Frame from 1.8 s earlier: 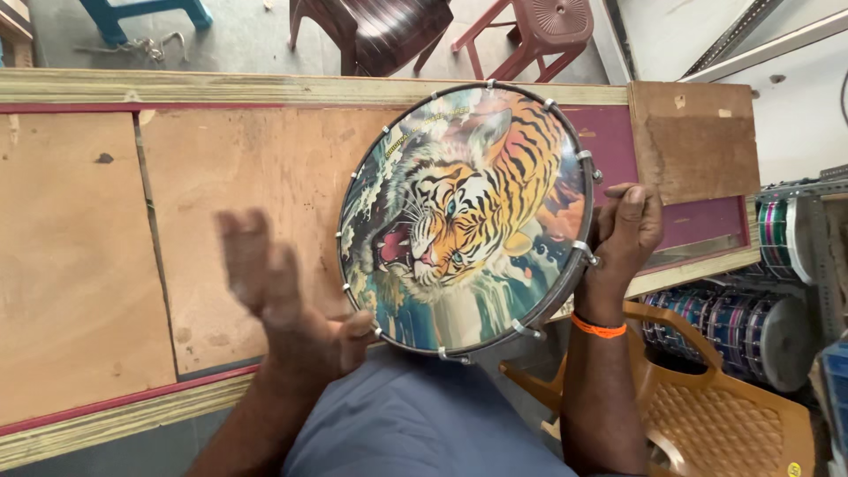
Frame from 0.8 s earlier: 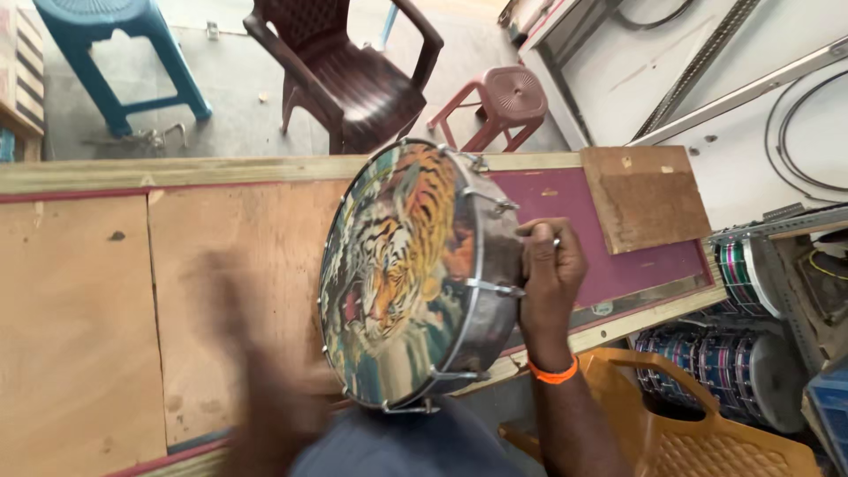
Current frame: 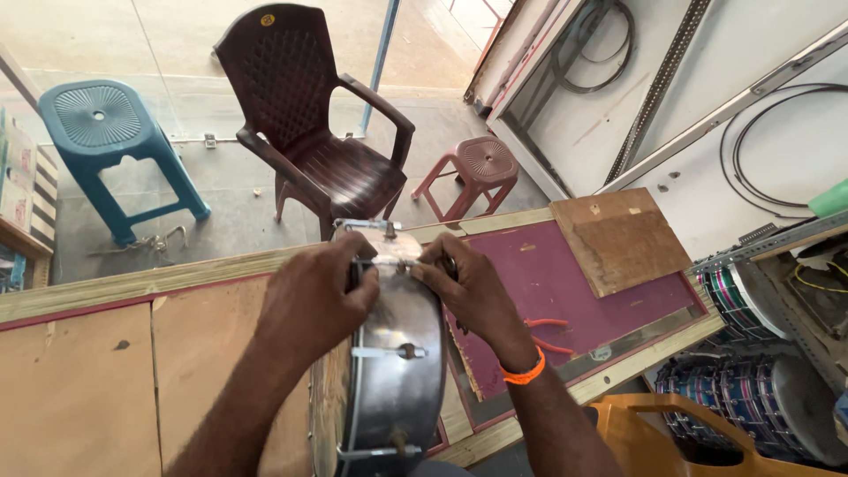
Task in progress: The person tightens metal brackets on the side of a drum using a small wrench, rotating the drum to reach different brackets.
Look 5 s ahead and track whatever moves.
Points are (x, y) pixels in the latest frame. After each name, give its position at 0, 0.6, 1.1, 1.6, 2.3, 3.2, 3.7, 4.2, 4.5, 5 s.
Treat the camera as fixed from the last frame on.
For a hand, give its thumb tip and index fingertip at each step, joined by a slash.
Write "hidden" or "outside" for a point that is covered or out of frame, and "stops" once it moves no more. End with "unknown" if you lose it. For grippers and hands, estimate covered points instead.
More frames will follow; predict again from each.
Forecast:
metal drum with tiger print: (384, 355) (380, 317) (352, 335) (345, 344) (343, 329) (354, 321) (349, 325) (357, 330) stops
small steel wrench: (448, 268) (431, 302) (450, 348) (414, 352) (404, 267) (411, 356) (407, 258) (430, 346) (420, 348) (432, 278)
left hand: (372, 270)/(361, 253) (357, 323)/(333, 291) (338, 350)/(309, 342) (347, 367)/(315, 345) (346, 350)/(323, 321) (349, 345)/(327, 311) (352, 348)/(328, 315) (358, 345)/(336, 313) (358, 343)/(336, 312) (373, 359)/(352, 326)
right hand: (412, 266)/(424, 264) (433, 303)/(436, 293) (453, 352)/(459, 354) (412, 366)/(411, 369) (389, 208)/(389, 227) (388, 390)/(396, 396) (394, 192)/(396, 223) (441, 390)/(449, 365) (402, 391)/(417, 389) (434, 211)/(435, 239)

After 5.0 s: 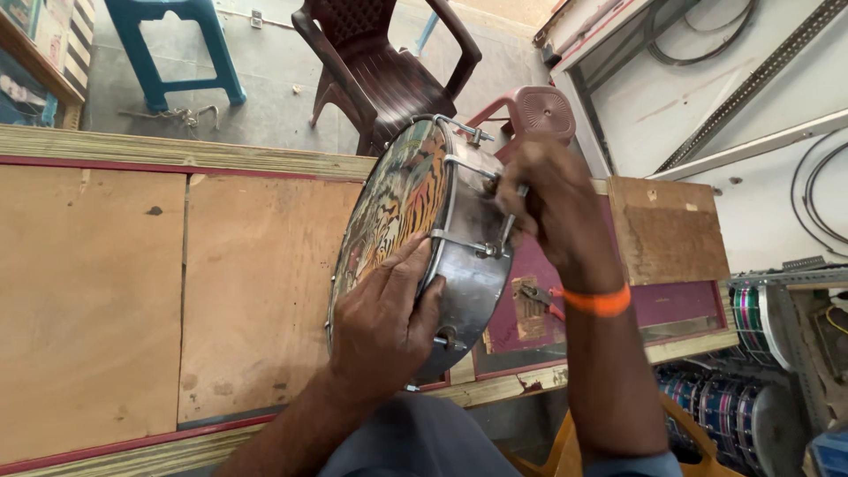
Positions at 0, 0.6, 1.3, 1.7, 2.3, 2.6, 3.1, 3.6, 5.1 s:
metal drum with tiger print: (421, 249) (419, 246) (422, 257) (430, 244) (423, 241) (420, 243) (416, 238) (419, 247) (447, 260)
small steel wrench: (511, 217) (511, 281) (513, 217) (533, 254) (559, 266) (512, 273) (503, 256) (508, 187) (595, 300)
left hand: (433, 284)/(422, 244) (424, 274)/(413, 234) (431, 281)/(421, 243) (404, 257)/(424, 222) (427, 273)/(407, 211) (429, 274)/(408, 215) (424, 266)/(404, 211) (416, 254)/(402, 198) (436, 291)/(420, 237)
right hand: (538, 144)/(524, 176) (507, 321)/(525, 322) (530, 155)/(513, 182) (606, 236)/(568, 244) (629, 304)/(598, 277) (509, 308)/(519, 299) (499, 270)/(503, 277) (558, 126)/(538, 148) (604, 293)/(603, 275)

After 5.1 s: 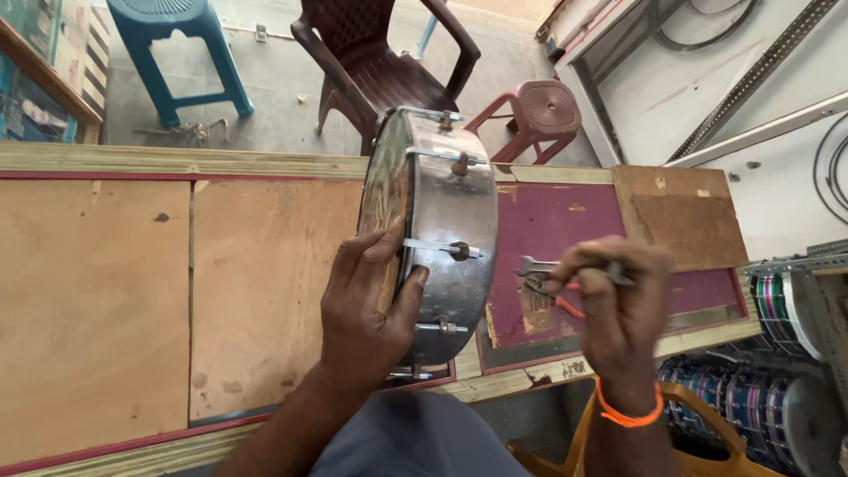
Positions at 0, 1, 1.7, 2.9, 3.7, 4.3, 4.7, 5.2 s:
metal drum with tiger print: (428, 241) (434, 234) (429, 234) (441, 235) (442, 232) (441, 231) (442, 236) (445, 225)
small steel wrench: (572, 270) (496, 279) (509, 300) (510, 302) (564, 290) (515, 283) (550, 224) (529, 290)
left hand: (420, 272)/(399, 220) (421, 266)/(416, 230) (430, 271)/(412, 222) (444, 273)/(431, 224) (448, 269)/(438, 218) (446, 273)/(435, 225) (452, 272)/(442, 224) (456, 268)/(445, 219)
right hand: (581, 263)/(579, 245) (484, 283)/(488, 286) (478, 320)/(483, 316) (480, 321)/(483, 326) (596, 321)/(579, 312) (503, 336)/(515, 316) (603, 188)/(564, 203) (514, 341)/(534, 326)

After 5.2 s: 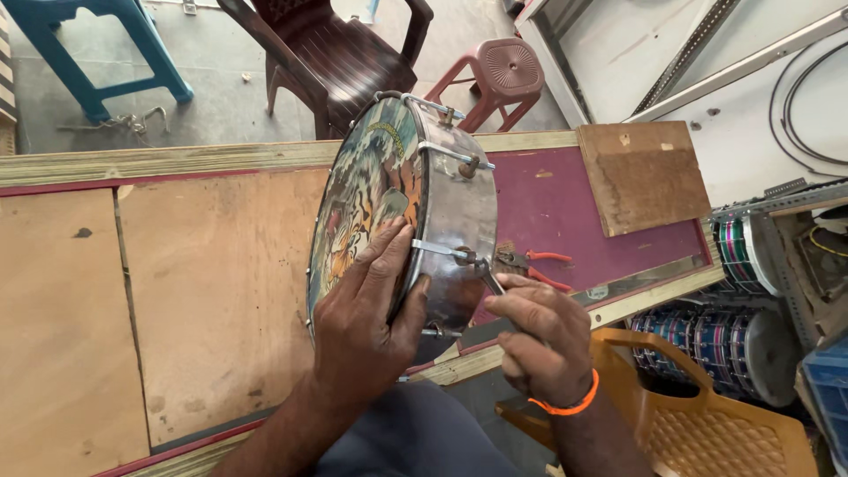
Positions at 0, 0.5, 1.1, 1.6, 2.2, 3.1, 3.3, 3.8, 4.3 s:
metal drum with tiger print: (404, 232) (401, 227) (400, 253) (405, 259) (406, 242) (389, 231) (386, 230) (394, 230) (414, 261)
small steel wrench: (501, 297) (511, 260) (501, 201) (479, 245) (483, 281) (459, 308) (472, 297) (496, 243) (512, 195)
left hand: (421, 278)/(403, 227) (419, 277)/(401, 223) (382, 297)/(364, 249) (371, 330)/(352, 294) (397, 264)/(385, 213) (394, 260)/(371, 216) (392, 263)/(369, 218) (391, 259)/(368, 216) (427, 269)/(411, 229)
right hand: (488, 355)/(508, 335) (535, 248)/(525, 258) (479, 193)/(474, 164) (449, 222)/(445, 209) (474, 273)/(469, 239) (427, 333)/(427, 339) (438, 322)/(452, 321) (505, 230)/(497, 216) (517, 143)/(501, 130)

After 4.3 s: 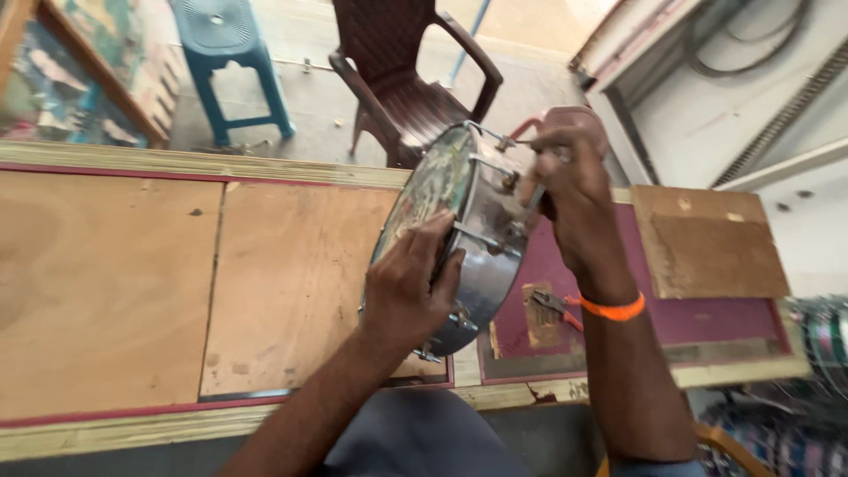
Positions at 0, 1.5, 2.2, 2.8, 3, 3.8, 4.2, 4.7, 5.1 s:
metal drum with tiger print: (448, 241) (459, 236) (465, 236) (458, 248) (458, 241) (464, 236) stops
small steel wrench: (537, 199) (584, 261) (506, 270) (527, 196) (567, 245) (514, 269) (526, 206) (537, 268) (532, 273)
left hand: (458, 252)/(448, 212) (461, 243)/(474, 202) (451, 250)/(470, 210) (441, 263)/(468, 218) (441, 262)/(467, 218) (451, 266)/(476, 218) (455, 264)/(483, 220) stops
right hand: (542, 154)/(533, 146) (594, 259)/(602, 243) (478, 297)/(476, 292) (544, 145)/(524, 172) (617, 251)/(593, 249) (491, 293)/(509, 291) (549, 141)/(530, 167) (527, 311)/(540, 296) (514, 285)/(528, 293)

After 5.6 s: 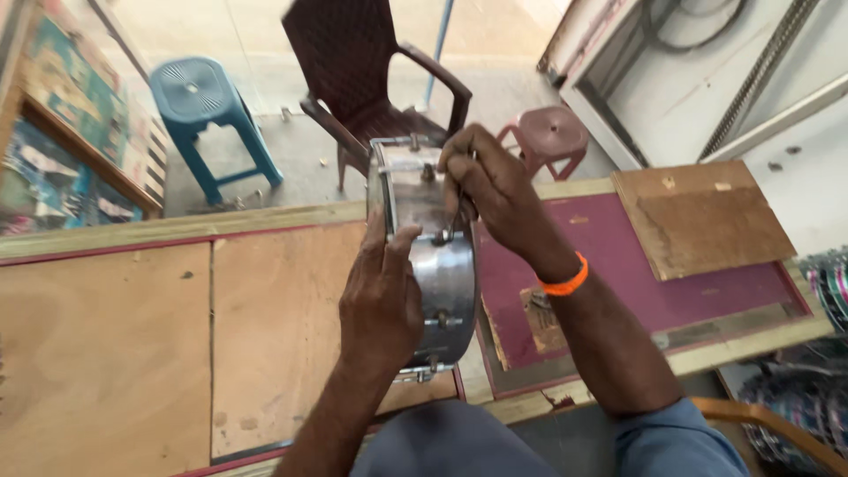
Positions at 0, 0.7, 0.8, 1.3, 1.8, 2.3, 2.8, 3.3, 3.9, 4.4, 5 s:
metal drum with tiger print: (421, 256) (400, 275) (396, 278) (383, 266) (406, 255) (411, 257) (410, 246) (407, 246) (411, 250) (409, 244) (406, 238)
small steel wrench: (458, 199) (442, 206) (440, 207) (495, 249) (521, 277) (502, 264) (539, 208) (482, 255) (476, 181) (488, 245) (452, 245)
left hand: (404, 273)/(412, 226) (388, 328)/(387, 291) (389, 316)/(387, 288) (401, 282)/(365, 240) (428, 269)/(398, 251) (431, 275)/(412, 247) (408, 256)/(389, 219) (415, 249)/(398, 211) (413, 243)/(401, 205) (411, 258)/(419, 204) (417, 252)/(421, 199)
right hand: (460, 159)/(453, 169) (433, 209)/(433, 200) (438, 204)/(440, 187) (483, 232)/(480, 214) (518, 279)/(524, 277) (508, 264)/(498, 271) (550, 184)/(559, 178) (465, 273)/(476, 277) (485, 133)/(477, 146) (497, 253)/(502, 253) (434, 294)/(442, 286)

